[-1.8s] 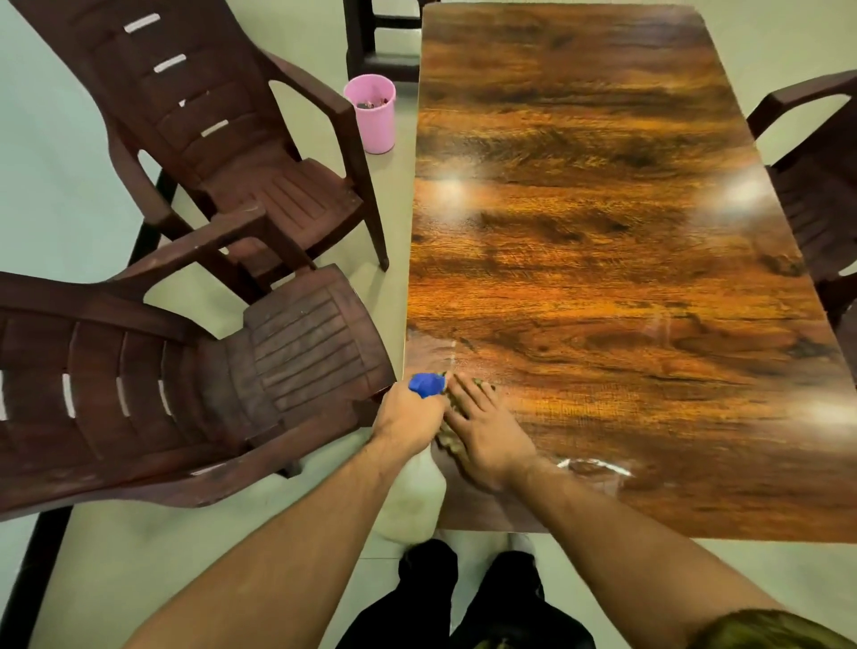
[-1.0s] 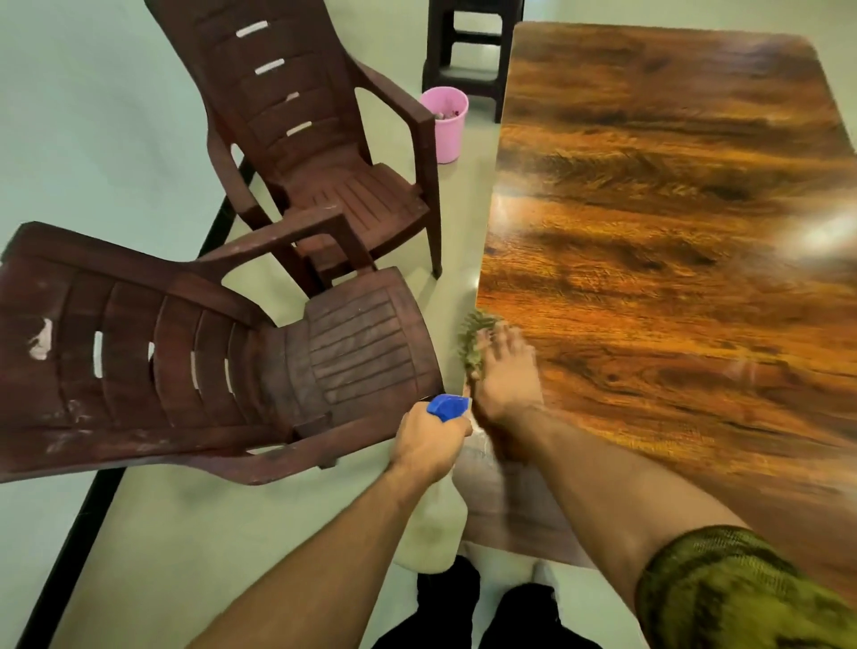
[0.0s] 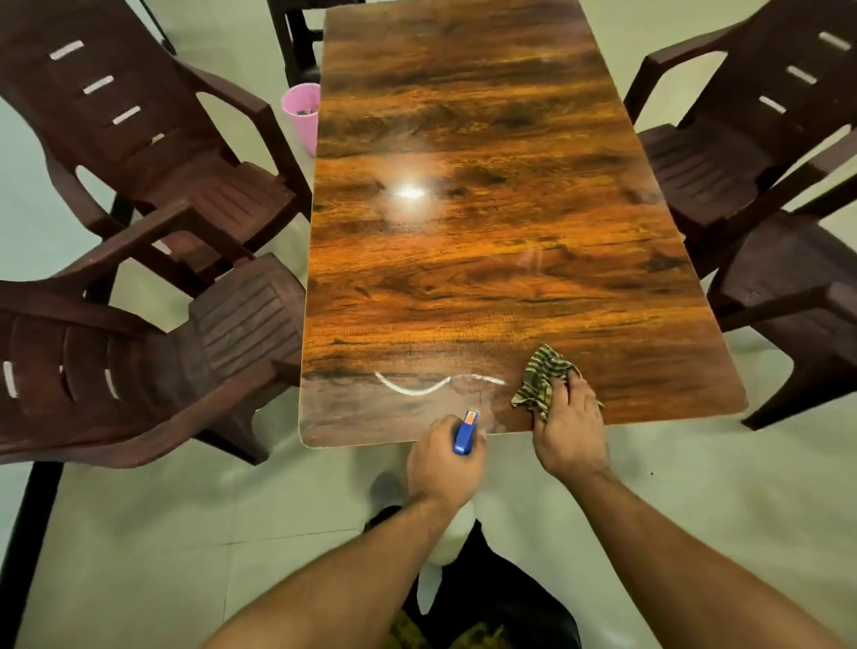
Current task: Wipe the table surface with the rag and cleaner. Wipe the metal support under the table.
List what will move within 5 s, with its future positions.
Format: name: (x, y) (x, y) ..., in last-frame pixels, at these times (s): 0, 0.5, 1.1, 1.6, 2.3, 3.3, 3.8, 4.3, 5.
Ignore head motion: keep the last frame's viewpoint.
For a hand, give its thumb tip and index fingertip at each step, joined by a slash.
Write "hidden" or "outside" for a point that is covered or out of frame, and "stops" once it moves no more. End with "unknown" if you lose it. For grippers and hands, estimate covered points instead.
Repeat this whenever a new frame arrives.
white spray bottle with blue nozzle: (465, 436) (464, 450) (383, 432) (309, 432) (243, 459) (396, 507) (413, 451) (408, 446) (394, 367)
green checked rag: (546, 379) (543, 381) (475, 373) (365, 373) (295, 432) (458, 462) (438, 428) (426, 407) (417, 360)
left hand: (479, 428)/(464, 446) (472, 452)/(466, 475) (394, 433)/(386, 455) (321, 432)/(321, 435) (258, 459)/(246, 475) (409, 502)/(400, 521) (428, 443)/(421, 452) (415, 445)/(416, 447) (404, 366)/(401, 367)
right hand: (538, 420)/(561, 384) (539, 411)/(557, 375) (464, 404)/(480, 359) (361, 394)/(384, 353) (312, 459)/(288, 418) (504, 511)/(465, 471) unknown

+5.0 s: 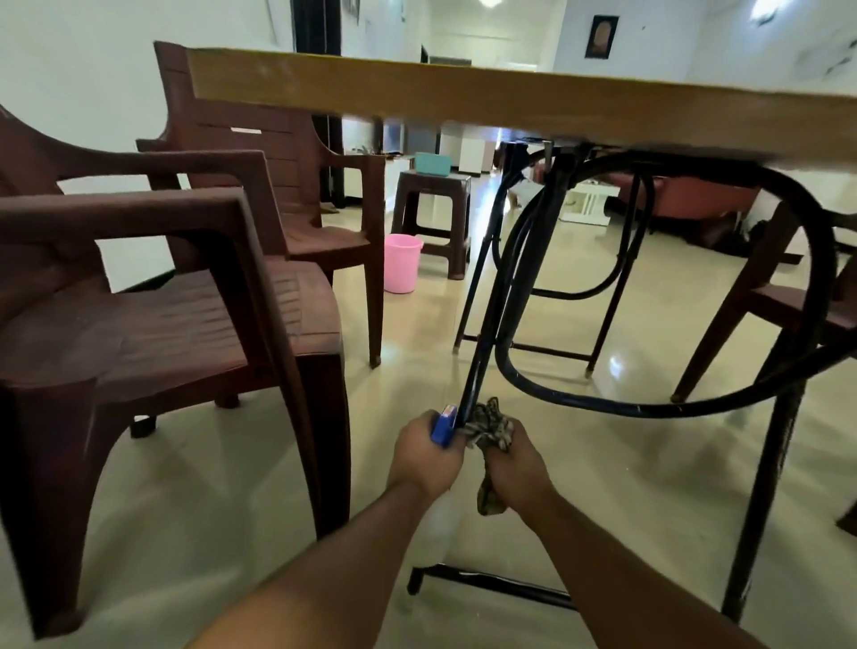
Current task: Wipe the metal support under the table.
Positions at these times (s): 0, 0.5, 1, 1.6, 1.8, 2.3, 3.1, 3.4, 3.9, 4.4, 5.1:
white spray bottle with blue nozzle: (443, 428) (460, 376) (449, 418) (452, 439) (446, 453) (415, 539) (417, 465) (418, 423) (420, 435) (391, 494) (381, 523)
green checked rag: (489, 439) (498, 414) (482, 447) (486, 424) (478, 444) (462, 480) (477, 377) (461, 402) (459, 357) (431, 454) (416, 593)
left hand: (464, 433)/(459, 432) (470, 378)/(461, 401) (466, 422)/(464, 431) (467, 435)/(459, 453) (463, 448)/(454, 462) (430, 539)/(425, 554) (432, 470)/(429, 480) (435, 421)/(430, 433) (437, 434)/(432, 442) (409, 494)/(403, 504) (402, 523)/(394, 528)
right hand: (484, 436)/(486, 425) (503, 399)/(486, 394) (480, 423)/(460, 422) (488, 416)/(468, 410) (481, 430)/(461, 427) (469, 471)/(450, 460) (469, 403)/(484, 371) (461, 452)/(438, 423) (472, 400)/(455, 353) (443, 498)/(431, 453) (392, 638)/(394, 605)

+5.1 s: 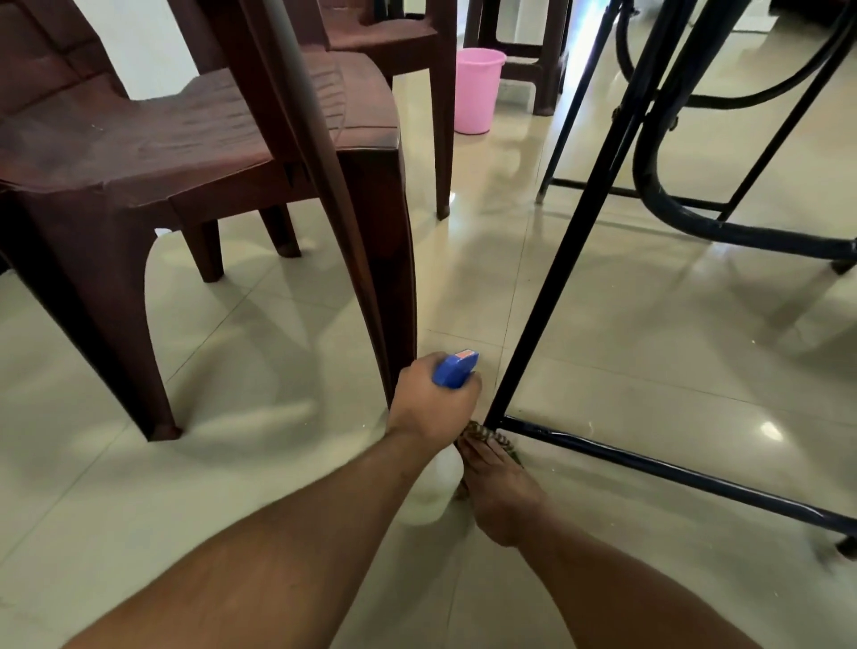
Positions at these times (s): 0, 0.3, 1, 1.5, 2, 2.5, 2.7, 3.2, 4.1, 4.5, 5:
white spray bottle with blue nozzle: (454, 371) (514, 388) (821, 534) (779, 518) (665, 484) (583, 436) (550, 420) (481, 426) outside outside outside
green checked rag: (489, 443) (534, 490) outside outside (762, 497) (711, 483) (565, 421) (549, 413) outside outside outside
left hand: (480, 373)/(469, 378) (538, 393)/(525, 401) (850, 552)/(830, 559) (783, 525)/(772, 542) (672, 495)/(665, 512) (597, 442)/(583, 455) (568, 420)/(559, 434) (498, 428)/(492, 438) outside outside outside
right hand: (463, 480)/(464, 451) (536, 463)/(520, 468) outside (821, 542)/(855, 491) (711, 501)/(751, 460) (662, 477)/(702, 460) (511, 458)/(513, 420) (505, 448)/(524, 409) outside outside outside

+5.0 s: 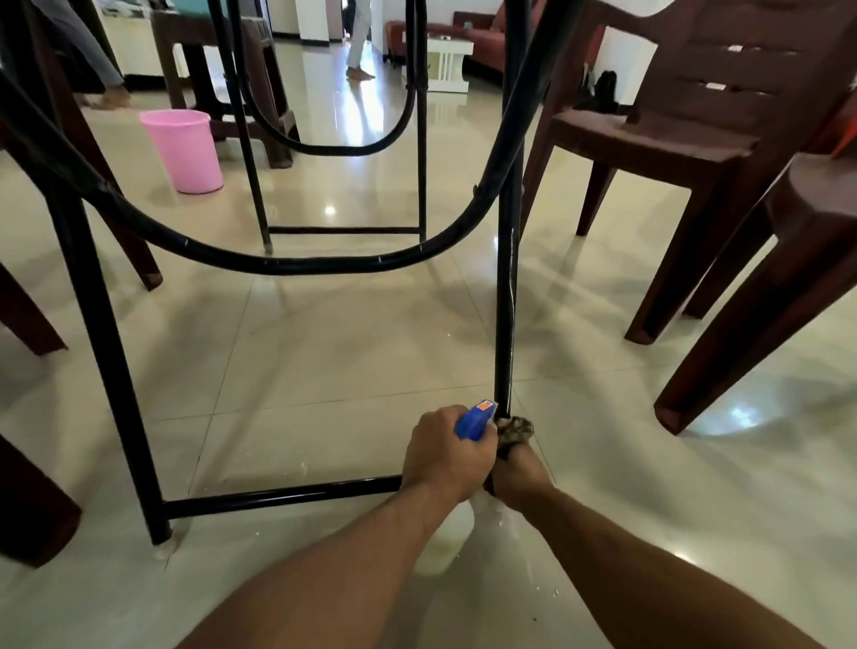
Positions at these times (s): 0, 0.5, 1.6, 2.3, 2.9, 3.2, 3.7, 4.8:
white spray bottle with blue nozzle: (475, 420) (487, 404) (468, 300) (445, 265) (429, 346) (412, 359) (375, 400) (163, 503)
green checked rag: (513, 431) (500, 371) (513, 315) (506, 235) (500, 291) (496, 443) (498, 466) (316, 498)
left hand: (489, 418)/(476, 442) (506, 405)/(495, 430) (494, 309)/(482, 330) (474, 281)/(455, 303) (449, 358)/(433, 370) (427, 375)/(410, 388) (388, 413)/(368, 424) (185, 511)/(160, 531)
right hand: (489, 451)/(482, 443) (482, 388)/(483, 376) (485, 343)/(492, 333) (479, 257)/(486, 244) (491, 318)/(485, 289) (484, 438)/(475, 440) (491, 478)/(495, 463) (304, 511)/(308, 503)

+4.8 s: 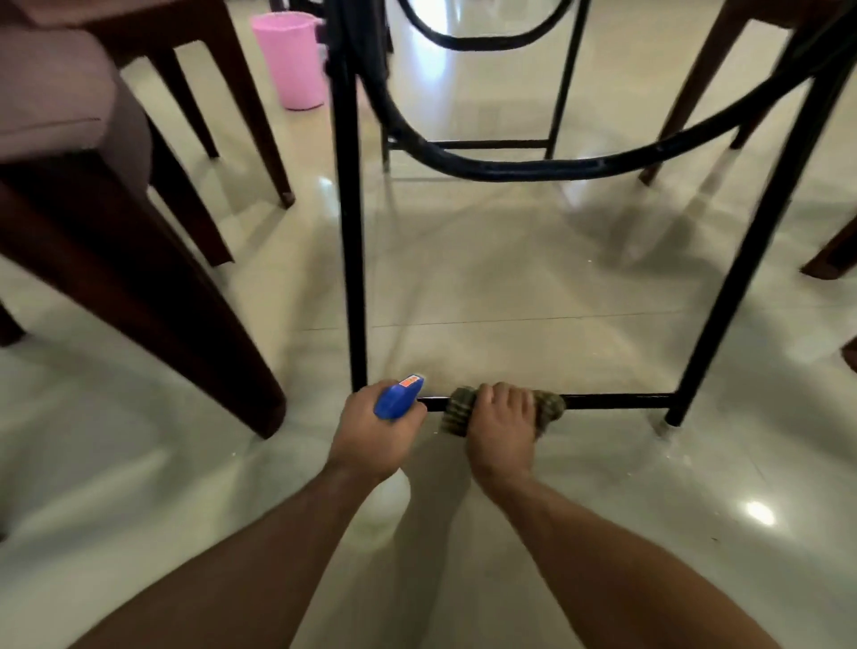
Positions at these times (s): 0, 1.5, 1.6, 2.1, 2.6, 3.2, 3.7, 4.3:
white spray bottle with blue nozzle: (398, 397) hidden hidden hidden hidden hidden outside outside
green checked rag: (498, 408) hidden hidden hidden hidden hidden outside outside

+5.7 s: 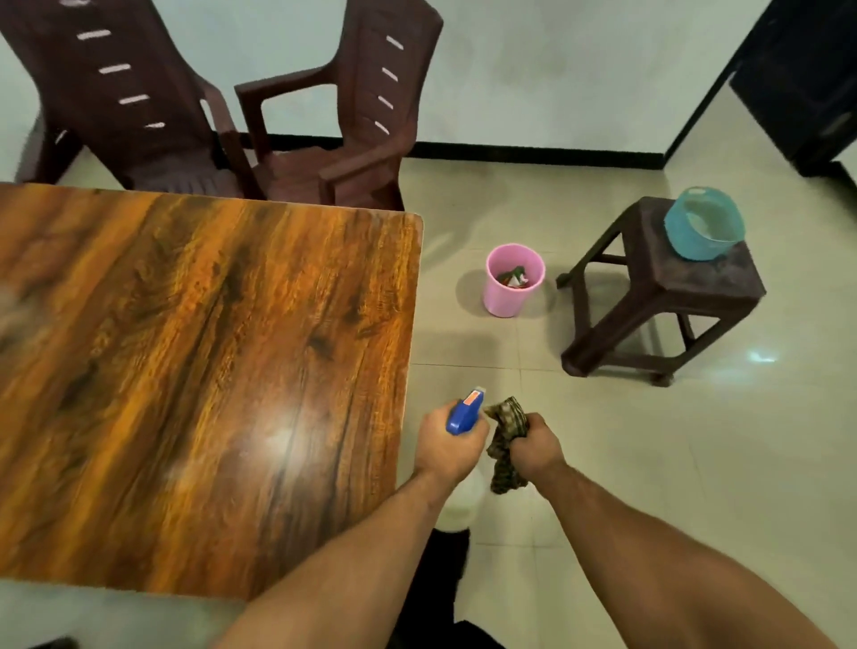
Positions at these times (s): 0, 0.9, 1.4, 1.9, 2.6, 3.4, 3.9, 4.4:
white spray bottle with blue nozzle: (465, 412) (425, 350) (372, 360) (342, 350) (329, 345) (333, 360) (343, 369) (341, 375)
green checked rag: (508, 440) (430, 322) (383, 338) (364, 336) (331, 307) (322, 335) (333, 344) (350, 358)
left hand: (485, 418)/(475, 431) (433, 349)/(434, 350) (380, 355)/(381, 357) (349, 345)/(350, 347) (337, 335)/(335, 336) (338, 351)/(341, 355) (348, 361)/(350, 367) (348, 367)/(348, 375)
right hand: (516, 445)/(513, 429) (443, 318)/(424, 319) (392, 340)/(381, 337) (371, 332)/(358, 334) (338, 305)/(325, 299) (327, 336)/(322, 338) (342, 348)/(337, 347) (355, 360)/(347, 355)

